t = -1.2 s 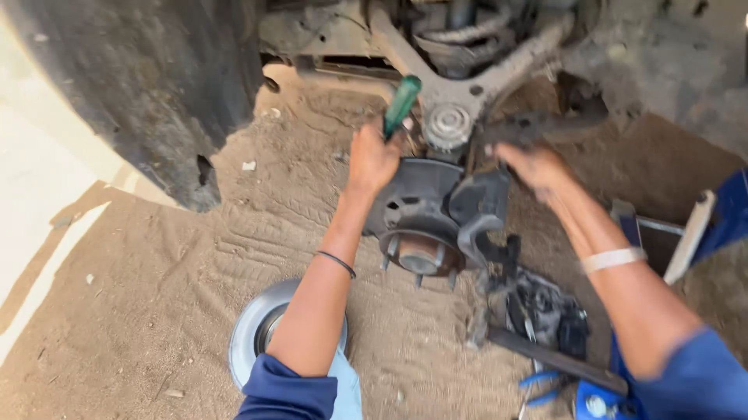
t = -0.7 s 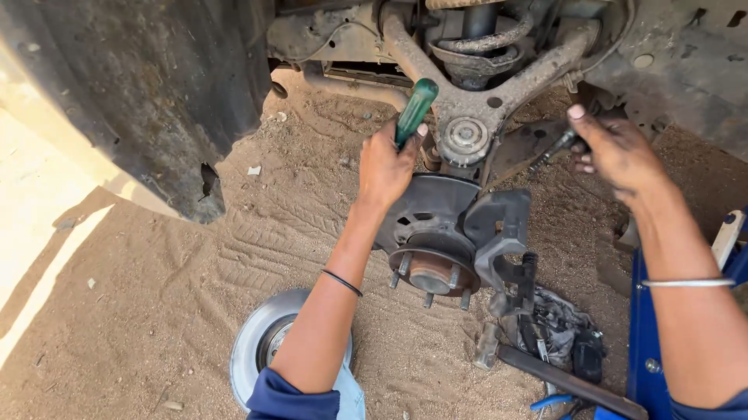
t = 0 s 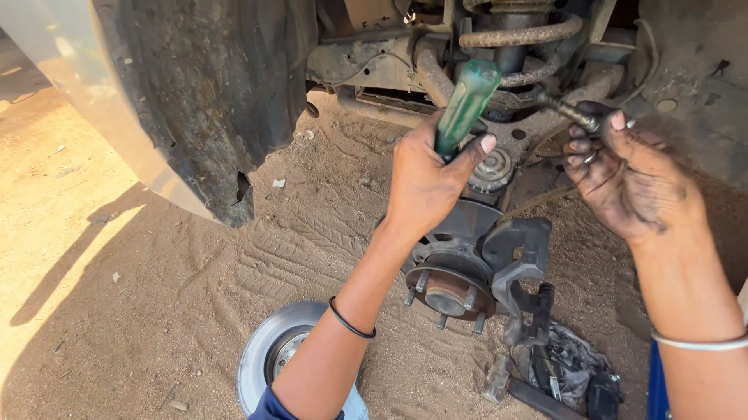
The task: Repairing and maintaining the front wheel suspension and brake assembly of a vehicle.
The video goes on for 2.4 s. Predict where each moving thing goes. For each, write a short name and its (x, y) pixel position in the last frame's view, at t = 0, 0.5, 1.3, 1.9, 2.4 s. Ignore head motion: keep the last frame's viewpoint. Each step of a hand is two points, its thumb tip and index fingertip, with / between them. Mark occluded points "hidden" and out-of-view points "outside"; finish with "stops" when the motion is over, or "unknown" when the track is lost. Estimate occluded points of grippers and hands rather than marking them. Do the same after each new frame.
green-handled screwdriver: (464, 111) (498, 116) (508, 122) (528, 131) (533, 137)
metal caliper slide pin: (570, 112) (563, 98) (587, 105) (598, 108) (623, 125)
left hand: (493, 141)/(471, 126) (531, 152)/(512, 127) (543, 157)/(508, 127) (558, 169)/(542, 150) (562, 169)/(547, 151)
right hand: (614, 121)/(590, 129) (586, 131)/(557, 136) (578, 139)/(552, 126) (584, 144)/(558, 131) (594, 153)/(577, 152)

